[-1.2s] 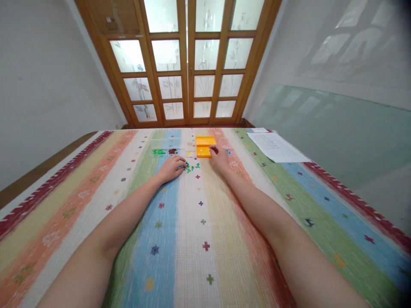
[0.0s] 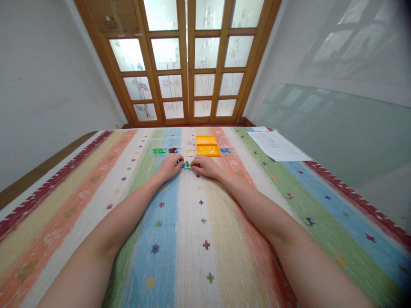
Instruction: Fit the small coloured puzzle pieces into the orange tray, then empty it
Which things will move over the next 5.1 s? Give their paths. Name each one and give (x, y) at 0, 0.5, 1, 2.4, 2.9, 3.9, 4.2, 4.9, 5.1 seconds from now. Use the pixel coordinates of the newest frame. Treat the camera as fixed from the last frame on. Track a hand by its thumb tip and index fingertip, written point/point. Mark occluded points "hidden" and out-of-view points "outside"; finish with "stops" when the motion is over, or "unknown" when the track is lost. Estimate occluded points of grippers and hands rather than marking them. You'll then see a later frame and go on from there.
small green piece: (182, 161) (160, 151) (154, 150) (155, 150) hidden hidden hidden hidden hidden
small white piece: hidden hidden (187, 170) (199, 155) (211, 148) hidden hidden hidden hidden
small brown piece: hidden hidden hidden hidden hidden (177, 161) (172, 154) (172, 151) hidden
left hand: (183, 163)/(184, 163) (162, 152)/(162, 151) (155, 151)/(155, 150) (155, 152)/(156, 149) (173, 160)/(176, 160) (177, 163)/(178, 162) (171, 159)/(173, 159) (169, 154)/(170, 148) (170, 157)/(173, 149)
right hand: (194, 167)/(192, 168) (192, 172)/(189, 174) (192, 172)/(188, 173) (201, 159)/(198, 159) (213, 150)/(210, 147) (207, 154)/(204, 150) stops

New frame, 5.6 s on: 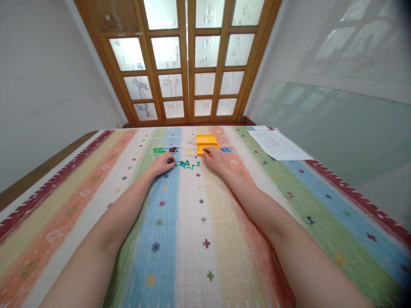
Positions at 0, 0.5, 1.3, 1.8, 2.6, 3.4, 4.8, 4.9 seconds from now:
small brown piece: (175, 163) (175, 162) (172, 149) hidden hidden hidden hidden hidden
left hand: (174, 164)/(175, 165) (174, 164)/(175, 164) (172, 152)/(172, 147) (171, 165)/(173, 164) (184, 164)/(184, 165) (174, 165)/(177, 164) stops
right hand: (206, 153)/(202, 152) (206, 153)/(202, 152) (204, 154)/(201, 153) (203, 155)/(200, 154) (195, 165)/(193, 166) (191, 172)/(189, 173) (214, 150)/(211, 149) (213, 151)/(210, 150)

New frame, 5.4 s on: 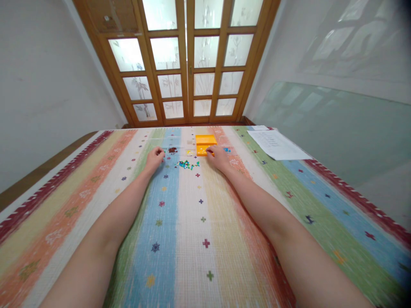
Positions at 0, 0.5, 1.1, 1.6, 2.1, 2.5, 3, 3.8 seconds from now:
small green piece: (164, 151) (154, 150) (155, 150) hidden hidden hidden hidden hidden
left hand: (164, 155)/(164, 155) (155, 151)/(153, 150) (155, 152)/(154, 149) (156, 151)/(156, 146) (173, 159)/(175, 157) (179, 163)/(181, 163) (186, 168)/(191, 166) (189, 170)/(196, 168)
right hand: (209, 153)/(206, 153) (200, 162)/(198, 162) (200, 162)/(198, 163) (201, 161)/(198, 162) (199, 163)/(196, 163) (197, 165)/(195, 165) (209, 152)/(207, 152) (209, 150)/(206, 148)

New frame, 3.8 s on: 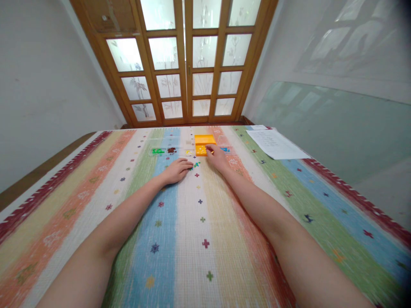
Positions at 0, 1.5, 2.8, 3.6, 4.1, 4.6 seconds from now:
small green piece: hidden hidden hidden (188, 167) (178, 156) (159, 149)
left hand: (188, 170)/(195, 168) (175, 159)/(179, 156) (187, 169)/(190, 169) (187, 169)/(189, 170) (177, 159)/(179, 158) (160, 151)/(160, 148)
right hand: (208, 150)/(205, 148) (196, 167)/(191, 168) (221, 146)/(220, 146) (209, 151)/(206, 151) stops

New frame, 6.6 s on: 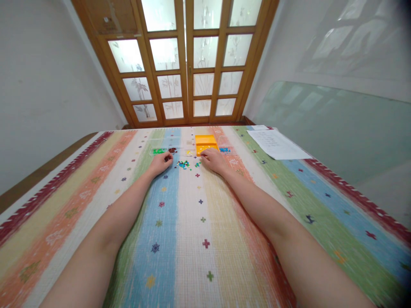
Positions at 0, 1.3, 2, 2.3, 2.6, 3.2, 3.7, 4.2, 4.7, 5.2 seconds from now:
small blue piece: hidden hidden hidden hidden hidden hidden hidden (190, 167) (197, 158) (227, 144)
left hand: (172, 161)/(173, 161) (158, 153)/(160, 150) (178, 168)/(182, 162) (178, 166)/(181, 164) (179, 165)/(181, 164) (177, 164)/(180, 164) stops
right hand: (203, 157)/(200, 158) (203, 157)/(200, 158) (190, 168)/(188, 166) (188, 171)/(187, 170) (189, 171)/(188, 170) (189, 172)/(188, 172) (189, 170)/(189, 171) (192, 170)/(191, 171) (199, 160)/(198, 161) (229, 144)/(227, 145)

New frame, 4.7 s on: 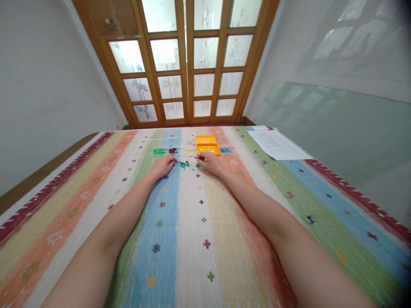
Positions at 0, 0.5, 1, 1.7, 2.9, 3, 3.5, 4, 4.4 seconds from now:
small blue piece: (198, 158) (228, 144) hidden hidden hidden hidden hidden hidden hidden
small white piece: hidden hidden hidden hidden hidden (189, 168) (199, 155) (212, 147) (211, 146)
right hand: (199, 160)/(199, 161) (230, 145)/(227, 145) (201, 158)/(198, 157) (191, 169)/(191, 170) (190, 170)/(188, 171) (190, 170)/(189, 171) (200, 155)/(200, 156) (213, 148)/(211, 146) (214, 148)/(211, 146)

